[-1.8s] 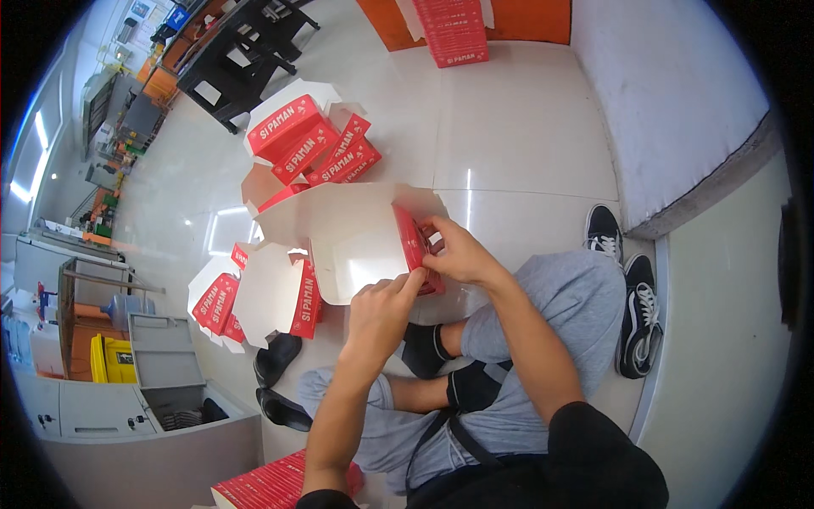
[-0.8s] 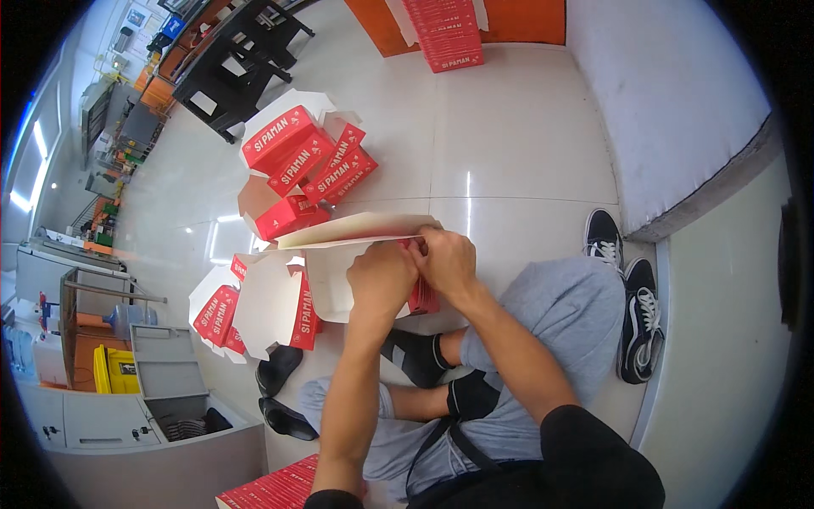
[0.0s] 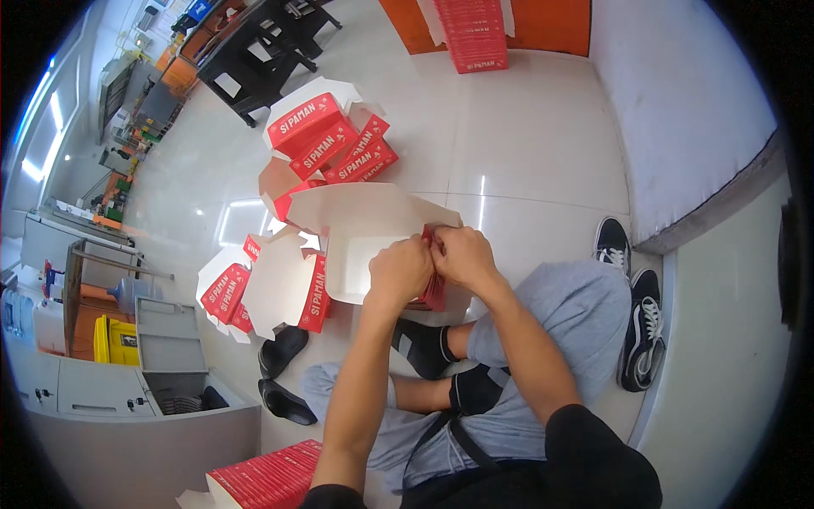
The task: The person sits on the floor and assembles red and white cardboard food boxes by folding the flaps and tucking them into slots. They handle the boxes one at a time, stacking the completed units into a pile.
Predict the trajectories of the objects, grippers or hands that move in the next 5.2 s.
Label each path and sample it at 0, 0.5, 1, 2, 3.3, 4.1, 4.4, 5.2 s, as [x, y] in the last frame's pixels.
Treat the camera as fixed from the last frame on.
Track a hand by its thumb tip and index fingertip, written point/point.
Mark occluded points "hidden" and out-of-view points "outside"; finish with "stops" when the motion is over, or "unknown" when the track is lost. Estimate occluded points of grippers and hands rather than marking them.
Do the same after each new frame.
red and white food box: [369, 244] [375, 238] [378, 244] [390, 245] [393, 244] hidden hidden hidden
red and white food box: [287, 282] [287, 282] [287, 282] [287, 282] [286, 285] [358, 236] [356, 238] [362, 233]
left hand: [425, 245]/[416, 254] [401, 239]/[397, 248] [330, 255]/[326, 251] [341, 245]/[344, 264] [301, 290]/[297, 295] [397, 301]/[405, 287] [392, 297]/[393, 274] [411, 282]/[428, 248]
right hand: [433, 242]/[437, 243] [435, 235]/[442, 243] [418, 244]/[425, 225] [436, 237]/[436, 216] [438, 234]/[442, 211] [442, 223]/[455, 178] [432, 236]/[431, 209] [446, 246]/[435, 211]

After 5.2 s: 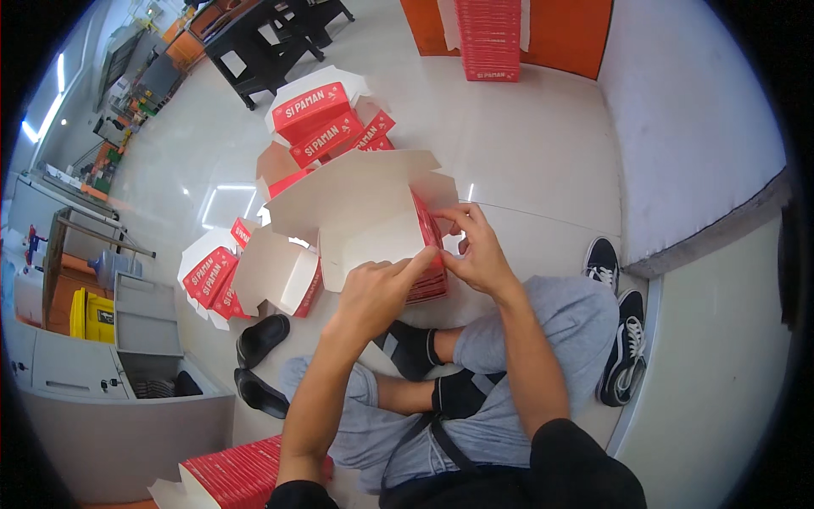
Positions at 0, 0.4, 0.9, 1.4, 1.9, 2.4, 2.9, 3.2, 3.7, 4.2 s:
stack of nested red food boxes: [424, 285] [428, 287] [429, 290] [429, 293] [436, 293] [407, 298] [400, 301] [404, 299] [424, 298] [422, 295]
left hand: [408, 282]/[429, 249] [411, 283]/[433, 255] [412, 295]/[431, 272] [436, 220]/[418, 220] [431, 231]/[418, 236] [403, 222]/[392, 226] [330, 236]/[327, 223] [338, 234]/[330, 221] [438, 227]/[427, 232] [434, 228]/[426, 231]
right hand: [444, 249]/[438, 213] [437, 257]/[436, 216] [432, 265]/[431, 217] [436, 248]/[441, 228] [435, 234]/[443, 235] [440, 234]/[448, 234] stops

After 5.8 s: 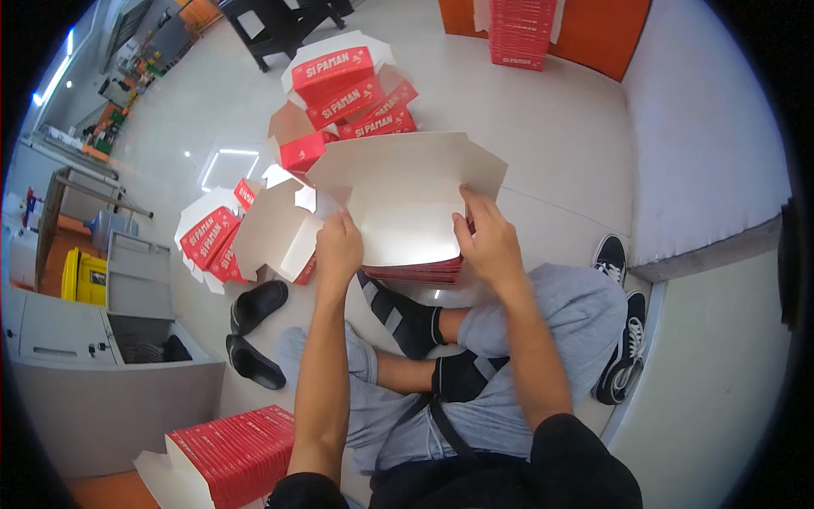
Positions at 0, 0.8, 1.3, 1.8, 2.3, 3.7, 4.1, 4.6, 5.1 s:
red and white food box: [280, 234] [280, 234] [283, 240] [310, 215] [404, 178] [402, 188] [402, 200] [397, 205] [390, 202]
stack of nested red food boxes: [413, 271] [422, 273] [421, 273] [466, 221] [429, 276] [454, 264] [377, 273] [441, 273] [442, 268]
left hand: [344, 208]/[348, 219] [355, 203]/[362, 224] [311, 260]/[304, 256] [321, 296]/[319, 287] [387, 259]/[397, 244] [452, 254]/[458, 240] [460, 270]/[463, 254] [458, 202]/[440, 194] [439, 214]/[424, 214]
right hand: [457, 218]/[463, 189] [469, 217]/[468, 184] [471, 215]/[472, 183] [479, 209]/[483, 176] [492, 198]/[479, 166] [468, 231]/[464, 191] [467, 235]/[462, 194] [456, 216]/[464, 205] [446, 213]/[450, 213]

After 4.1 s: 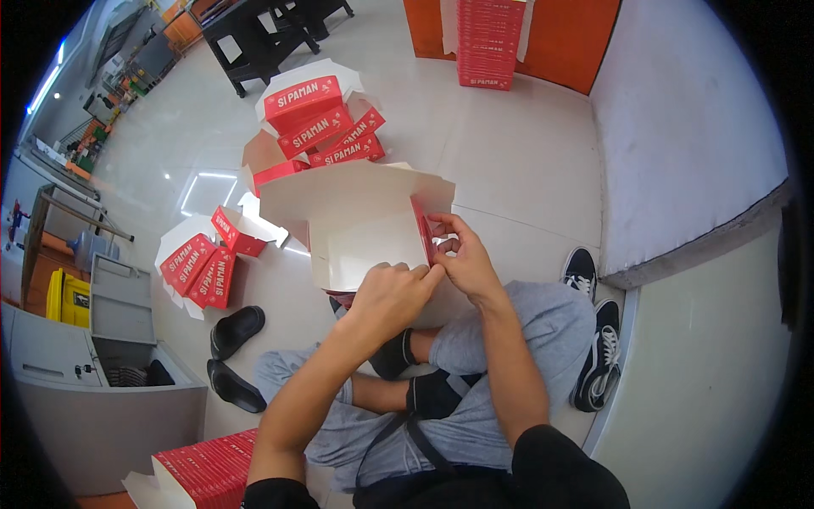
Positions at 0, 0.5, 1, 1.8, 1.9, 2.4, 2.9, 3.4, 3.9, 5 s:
red and white food box: [271, 165] [271, 165] [271, 165] [271, 165] [271, 165] [271, 165] [271, 165] [271, 165] [280, 178] [334, 264]
stack of nested red food boxes: [346, 298] [407, 296] [407, 292] [390, 292] [376, 294] [367, 295] [381, 298] [386, 299] [381, 300] [411, 240]
left hand: [427, 293]/[429, 277] [422, 227]/[406, 220] [405, 239]/[392, 240] [381, 222]/[369, 225] [332, 216]/[323, 209] [311, 225]/[310, 208] [325, 225]/[331, 242] [329, 230]/[336, 243] [283, 179]/[274, 169] [311, 327]/[310, 311]
right hand: [434, 258]/[428, 219] [423, 241]/[430, 229] [412, 238]/[417, 238] [416, 237]/[424, 221] [404, 241]/[414, 217] [406, 255]/[417, 222] [425, 235]/[433, 209] [425, 238]/[434, 207] [424, 252]/[428, 217] [482, 293]/[466, 190]

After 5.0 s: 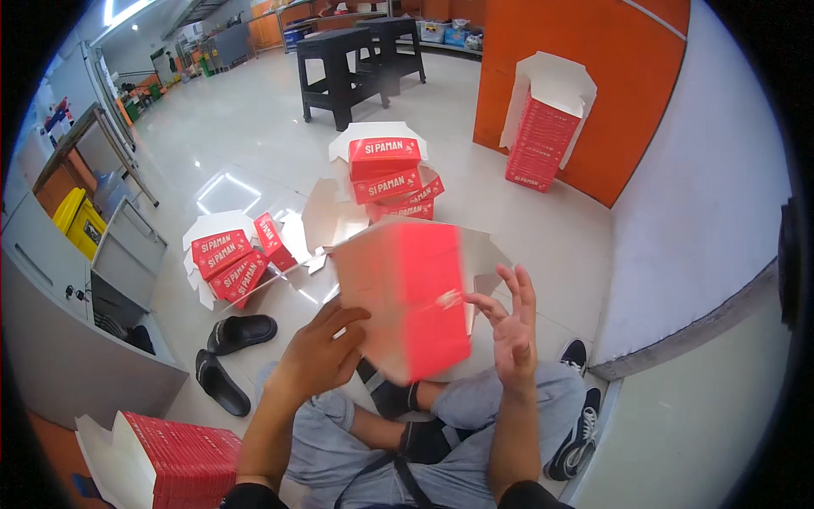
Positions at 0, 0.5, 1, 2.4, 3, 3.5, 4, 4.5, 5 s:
red and white food box: [407, 295] [416, 270] [421, 268] [415, 268] [411, 266] [407, 278] [410, 278] [415, 278] [422, 282]
stack of nested red food boxes: [473, 293] [473, 293] [417, 329] [448, 327] [382, 320] [443, 341] [437, 342] [385, 325] [410, 338]
left hand: [355, 345]/[363, 330] [355, 320]/[365, 314] [357, 309]/[366, 308] [442, 323]/[455, 310] [462, 327]/[458, 301] [454, 296]/[443, 296] [459, 302]/[446, 297] [456, 314]/[447, 306] [400, 247]/[381, 248]
right hand: [522, 338]/[517, 267] [458, 323]/[472, 279] [466, 324]/[471, 279] [455, 309]/[464, 283] [458, 309]/[468, 283] [458, 298]/[464, 292] [457, 296]/[464, 298] [464, 299]/[466, 299] [469, 293]/[468, 290]

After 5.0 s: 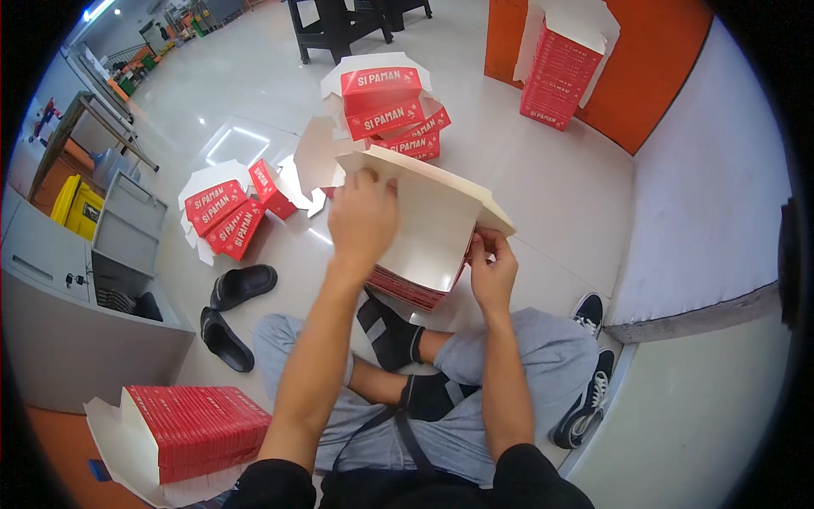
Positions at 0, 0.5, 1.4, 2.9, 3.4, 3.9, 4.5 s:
red and white food box: [422, 223] [423, 227] [434, 244] hidden hidden hidden hidden
red and white food box: [380, 84] [380, 84] [384, 81] [407, 185] [430, 211] [424, 211] [415, 230]
stack of nested red food boxes: [407, 288] [407, 291] [422, 298] [425, 286] [420, 293] [451, 299] [454, 303]
left hand: [396, 184]/[376, 187] [367, 201]/[365, 222] [350, 84]/[334, 71] [379, 276]/[369, 270] [370, 271]/[359, 262] [460, 287]/[484, 265] [454, 306]/[457, 292]
right hand: [477, 236]/[476, 232] [478, 234]/[478, 221] [487, 262]/[493, 233] [478, 240]/[484, 222] [477, 242]/[500, 219] [480, 251]/[485, 229] [472, 268]/[477, 228]

